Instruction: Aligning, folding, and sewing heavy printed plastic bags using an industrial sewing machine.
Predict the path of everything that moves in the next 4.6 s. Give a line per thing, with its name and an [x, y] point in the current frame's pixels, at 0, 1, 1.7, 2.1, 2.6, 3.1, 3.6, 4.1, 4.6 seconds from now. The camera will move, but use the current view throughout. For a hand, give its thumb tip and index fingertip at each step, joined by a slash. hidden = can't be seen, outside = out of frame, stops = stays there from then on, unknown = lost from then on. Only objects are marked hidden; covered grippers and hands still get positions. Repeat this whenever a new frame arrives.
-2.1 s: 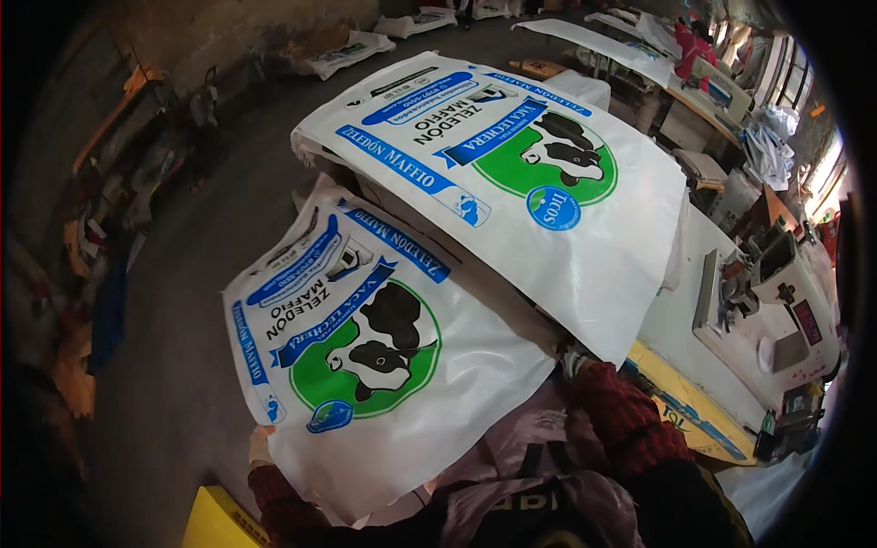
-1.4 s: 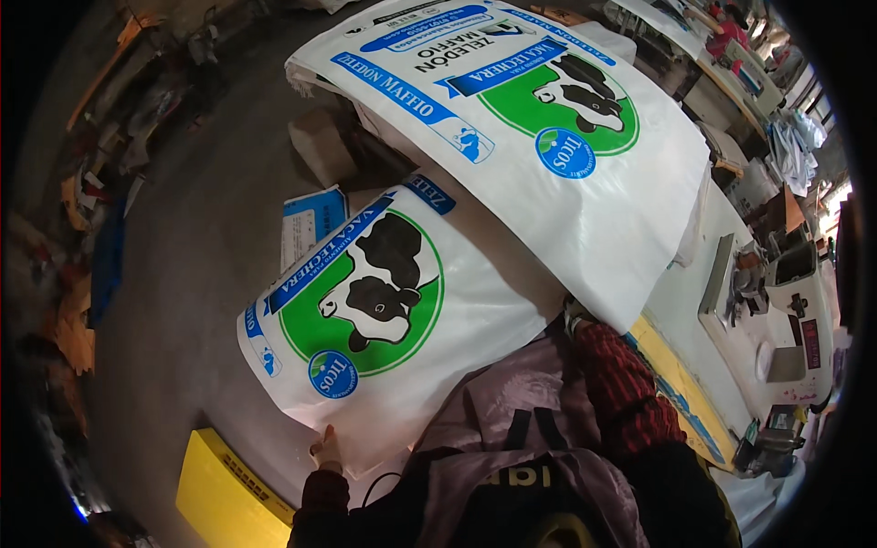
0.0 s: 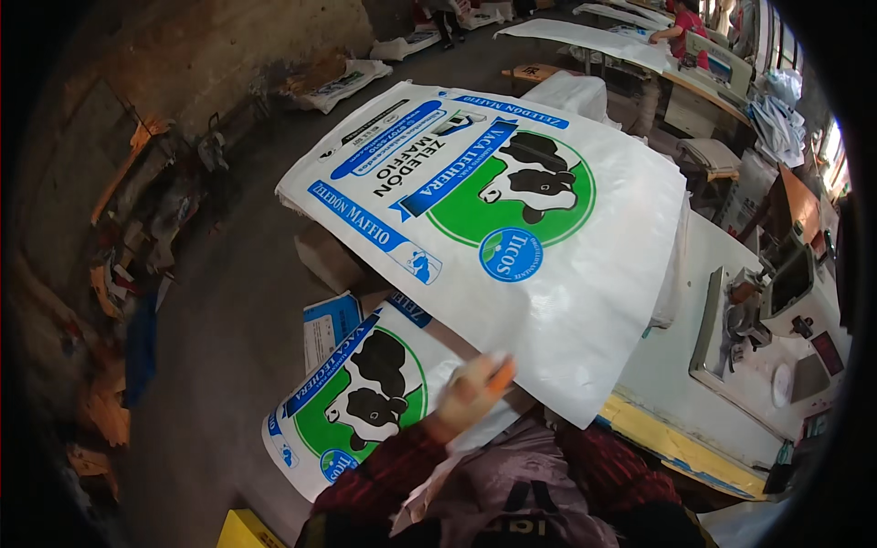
white plastic bag with cow print: [493, 192] [495, 220] [502, 228] [518, 246] [532, 275] [545, 307] [551, 336] [554, 316] [583, 308]
left hand: [509, 374]/[508, 365] [623, 316]/[608, 322] [535, 281]/[536, 273] [668, 339]/[629, 299] [593, 307]/[592, 281] [696, 187]/[688, 186] [713, 288]/[707, 286] [688, 279]/[687, 276] [611, 531]/[596, 503]
right hand: [546, 398]/[558, 386] [648, 329]/[641, 328] [659, 300]/[652, 293] [658, 374]/[674, 345] [666, 359]/[674, 352] [698, 406]/[698, 391] [621, 462]/[622, 457] [640, 446]/[649, 421] [648, 448]/[659, 422]

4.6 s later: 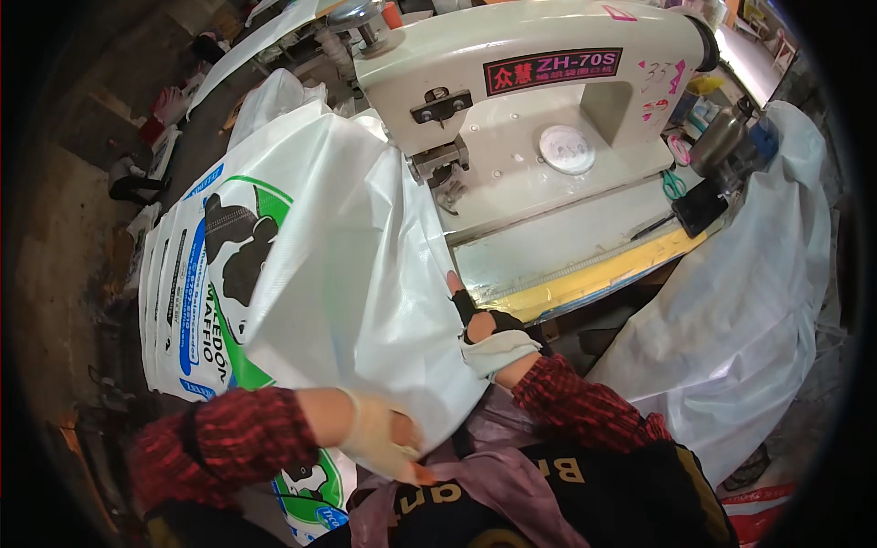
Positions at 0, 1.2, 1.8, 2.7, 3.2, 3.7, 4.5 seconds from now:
white plastic bag with cow print: [336, 281] [328, 289] [320, 269] [294, 235] [259, 283] [222, 340] [214, 469]
left hand: [404, 471]/[404, 442] [481, 441]/[474, 432] [373, 394]/[370, 381] [435, 257]/[430, 253] [207, 288]/[194, 283] [312, 405]/[329, 410] outside
right hand: [462, 342]/[459, 310] [453, 292]/[460, 291] [454, 328]/[458, 284] [474, 239]/[461, 227] [406, 204]/[392, 155] [305, 167]/[287, 123] [266, 203]/[254, 194]

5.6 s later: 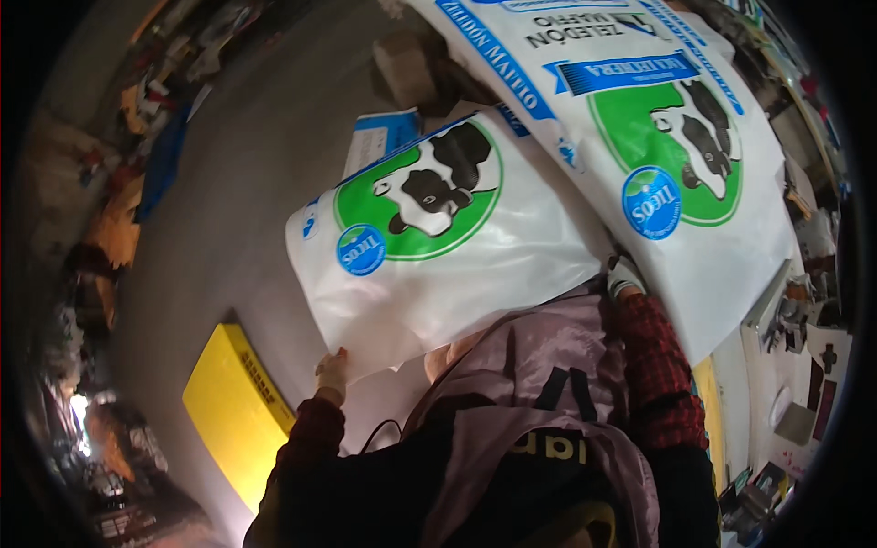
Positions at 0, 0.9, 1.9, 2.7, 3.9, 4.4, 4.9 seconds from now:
white plastic bag with cow print: [432, 219] [454, 222] [632, 251] stops
white plastic bag with cow print: [658, 137] [658, 137] [712, 168] [735, 187] [743, 181] [739, 179] [748, 211]
left hand: [344, 353]/[339, 360] [425, 330]/[417, 319] [710, 307]/[724, 287] [714, 272]/[720, 266] [708, 290]/[706, 281] [701, 198]/[694, 200] [718, 288]/[729, 260]
right hand: [607, 255]/[612, 259] [593, 257]/[597, 254] [621, 356]/[631, 340] [724, 327]/[719, 324] [711, 301]/[706, 296] [717, 322]/[706, 331] [735, 313]/[731, 317]

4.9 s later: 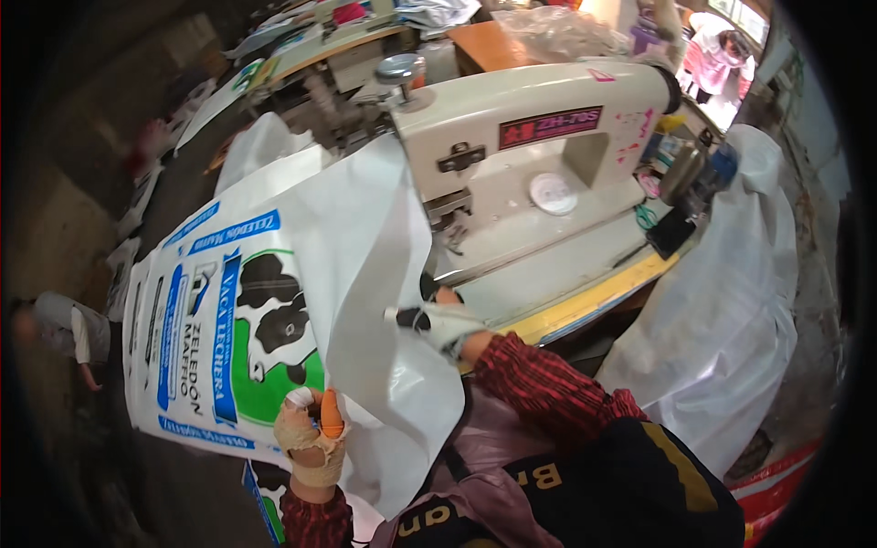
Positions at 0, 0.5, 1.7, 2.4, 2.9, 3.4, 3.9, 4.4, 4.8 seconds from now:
white plastic bag with cow print: [295, 315] [266, 365] [345, 317] [343, 306] [326, 307] [332, 299] [324, 328] [336, 319] [344, 318]
left hand: [332, 408]/[306, 396] [274, 317]/[263, 294] [377, 293]/[381, 283] [415, 477]/[430, 464] [347, 455]/[331, 437] [437, 495]/[437, 478] [471, 458]/[474, 438] [493, 451]/[491, 434] [495, 425]/[486, 415]
right hand: [405, 324]/[421, 312] [418, 324]/[399, 310] [449, 334]/[454, 325] [444, 360]/[437, 348] [431, 308]/[432, 317] [437, 351]/[437, 340] [448, 353]/[451, 345] [439, 330]/[443, 317] [446, 320]/[449, 314]

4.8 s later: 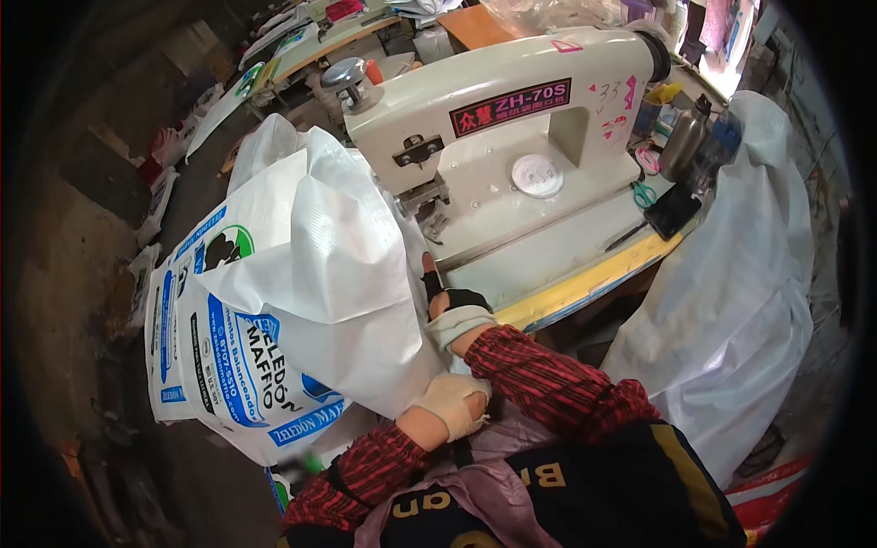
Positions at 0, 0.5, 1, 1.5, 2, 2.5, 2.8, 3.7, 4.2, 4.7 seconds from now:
white plastic bag with cow print: [336, 308] [326, 288] [333, 320] [309, 266] [306, 285] [285, 307] [283, 310] [252, 337] [286, 449] [303, 476]
left hand: [482, 414]/[474, 404] [406, 373]/[397, 355] [471, 433]/[466, 426] [428, 280]/[422, 275] [277, 295]/[272, 284] [347, 426]/[377, 433] [360, 415]/[365, 414] [285, 489]/[289, 489] outside outside
right hand: [437, 308]/[442, 302] [452, 355]/[452, 321] [428, 297]/[433, 270] [451, 262]/[442, 252] [410, 244]/[399, 204] [388, 189]/[380, 165] outside outside [266, 266]/[271, 259] [296, 336]/[292, 326]

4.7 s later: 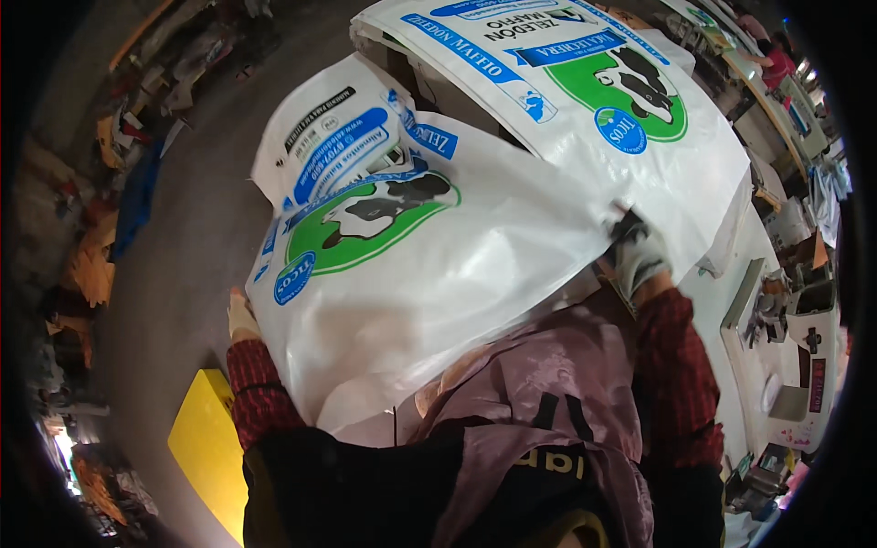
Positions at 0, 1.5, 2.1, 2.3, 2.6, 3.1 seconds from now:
white plastic bag with cow print: [391, 240] [410, 259] [399, 253] [406, 262] [397, 248] [397, 248]
white plastic bag with cow print: [603, 89] [603, 89] [603, 89] [603, 89] [603, 89] [637, 104]
left hand: [245, 297]/[254, 293] [393, 388]/[386, 375] [470, 322]/[475, 325] [488, 338]/[484, 338] [519, 283]/[511, 285] [696, 221]/[702, 191]
right hand: [601, 230]/[601, 214] [562, 279]/[567, 274] [572, 269]/[575, 282] [577, 273]/[581, 282] [595, 310]/[595, 308] [598, 358]/[600, 362]

